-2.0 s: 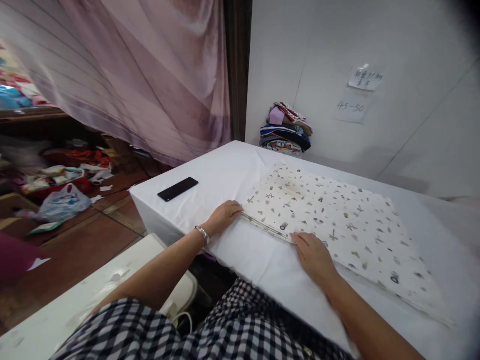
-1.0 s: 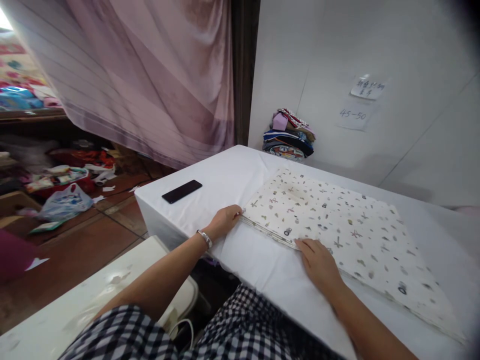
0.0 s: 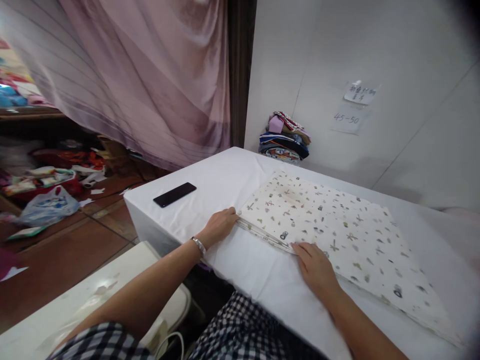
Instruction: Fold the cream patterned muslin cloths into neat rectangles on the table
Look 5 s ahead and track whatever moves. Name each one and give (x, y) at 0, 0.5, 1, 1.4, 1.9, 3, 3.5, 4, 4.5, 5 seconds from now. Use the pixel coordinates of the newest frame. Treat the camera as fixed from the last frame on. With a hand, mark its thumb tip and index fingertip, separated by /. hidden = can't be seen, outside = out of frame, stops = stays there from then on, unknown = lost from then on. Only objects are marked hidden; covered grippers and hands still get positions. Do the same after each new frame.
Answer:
cream patterned muslin cloth: (335, 226) (332, 224) (331, 225) (327, 220) (331, 222) (333, 217) (356, 234) (367, 238) (370, 233) (373, 233)
left hand: (235, 219)/(238, 224) (230, 225)/(233, 228) (232, 225)/(237, 217) (243, 217)/(238, 219) (253, 202)/(248, 207) unknown
right hand: (301, 255)/(292, 246) (302, 256)/(292, 247) (298, 253)/(288, 246) (289, 252)/(278, 243) (257, 233)/(260, 210) (281, 214)/(283, 213) (411, 267)/(400, 257) (445, 293)/(428, 301) (443, 302)/(447, 314) (450, 303)/(453, 316)

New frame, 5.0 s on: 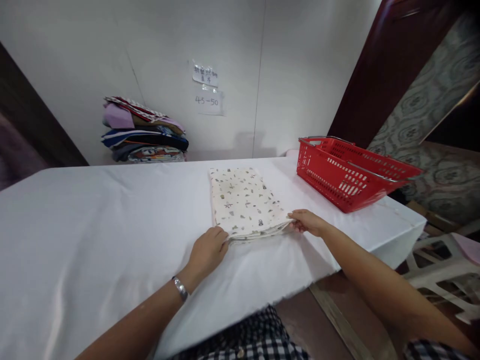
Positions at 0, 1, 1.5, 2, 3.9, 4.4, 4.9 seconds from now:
cream patterned muslin cloth: (245, 202) (224, 215) (200, 218) (200, 213) (202, 213) (204, 214) (209, 211)
left hand: (226, 242)/(228, 243) (164, 230)/(169, 229) (181, 249)/(183, 240) (202, 261)/(203, 259) (143, 255)/(146, 257) (191, 245)/(194, 242) (198, 239)/(203, 241)
right hand: (287, 217)/(290, 223) (245, 261)/(251, 268) (260, 209)/(260, 211) unknown

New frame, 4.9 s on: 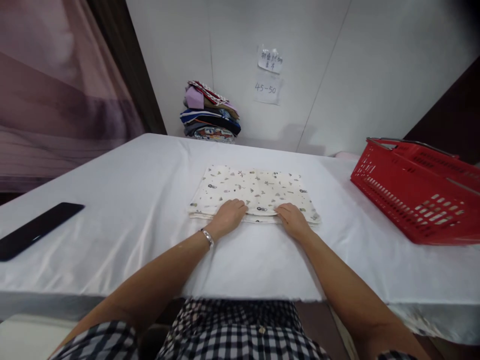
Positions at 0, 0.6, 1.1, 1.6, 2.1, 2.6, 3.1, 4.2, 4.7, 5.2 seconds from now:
left hand: (241, 212)/(243, 215) (248, 221)/(255, 214) (253, 229)/(258, 215) (206, 221)/(209, 210) (190, 218)/(196, 210) (216, 203)/(213, 193) stops
right hand: (279, 215)/(272, 213) (272, 224)/(263, 216) (259, 232)/(253, 216) (261, 233)/(253, 220) (264, 226)/(259, 214) (299, 209)/(300, 203) (265, 195)/(268, 185) (261, 177)/(268, 171) (277, 180)/(283, 175) (253, 187)/(259, 180)

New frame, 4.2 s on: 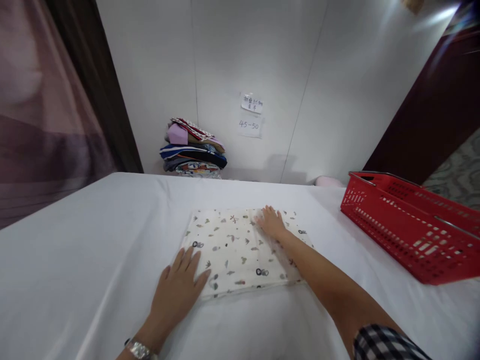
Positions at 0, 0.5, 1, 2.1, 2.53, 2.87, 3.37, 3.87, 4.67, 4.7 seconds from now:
cream patterned muslin cloth: (244, 248) (244, 249) (252, 246) (251, 248) (253, 249) (256, 252) (262, 253) (266, 254) (291, 242) (286, 239)
left hand: (204, 272)/(198, 254) (204, 272)/(198, 253) (205, 273)/(200, 255) (200, 263)/(191, 249) (188, 262)/(186, 267) (184, 267)/(182, 271) (181, 265)/(181, 271) (190, 253)/(188, 246) (306, 267)/(303, 251) (299, 263)/(296, 249)
right hand: (257, 219)/(263, 210) (274, 221)/(279, 213) (250, 234)/(255, 222) (239, 265)/(244, 247) (244, 270)/(247, 255) (236, 293)/(237, 265) (236, 296)/(234, 268) (246, 272)/(244, 251) unknown

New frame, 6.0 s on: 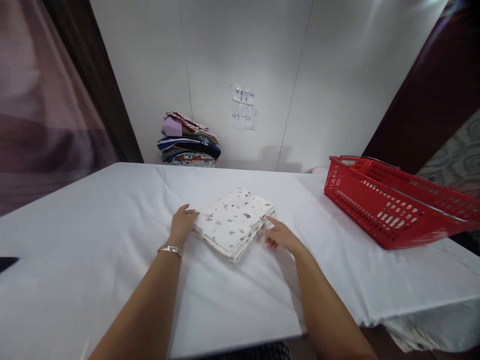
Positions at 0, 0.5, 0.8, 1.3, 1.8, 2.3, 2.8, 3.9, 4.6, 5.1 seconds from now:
cream patterned muslin cloth: (235, 222) (233, 217) (230, 216) (223, 217) stops
left hand: (197, 212)/(191, 204) (251, 249)/(249, 233) (213, 244)/(227, 236) (213, 236)/(217, 234) (215, 238)/(218, 233) (214, 233)/(215, 236) (217, 240)/(217, 236) (215, 235)/(217, 235) (219, 242)/(219, 233) (214, 242)/(220, 234)
right hand: (266, 231)/(267, 219) (279, 216)/(280, 204) (271, 225)/(265, 213) (263, 232)/(256, 223) (255, 233)/(248, 228) (255, 231)/(249, 228) (255, 235)/(249, 230) (267, 235)/(253, 225) (261, 230)/(254, 224) (261, 230)/(255, 225)

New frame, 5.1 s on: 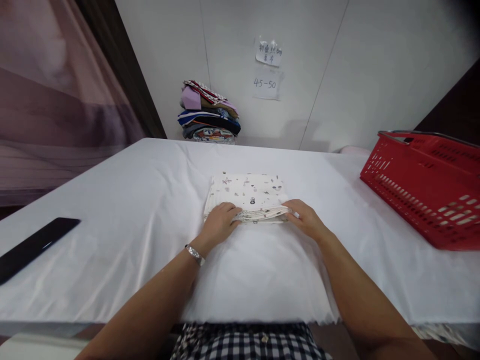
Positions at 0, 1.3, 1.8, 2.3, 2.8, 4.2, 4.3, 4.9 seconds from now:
left hand: (238, 220)/(244, 213) (244, 220)/(248, 216) (246, 221)/(246, 222) (202, 206)/(203, 209) (206, 209)/(203, 214) (210, 216)/(205, 220) (209, 216)/(205, 220) (210, 217)/(207, 211)
right hand: (288, 213)/(281, 207) (279, 223)/(273, 219) (277, 222)/(272, 225) (281, 227)/(270, 220) (283, 227)/(270, 222) (283, 227)/(274, 218) stops

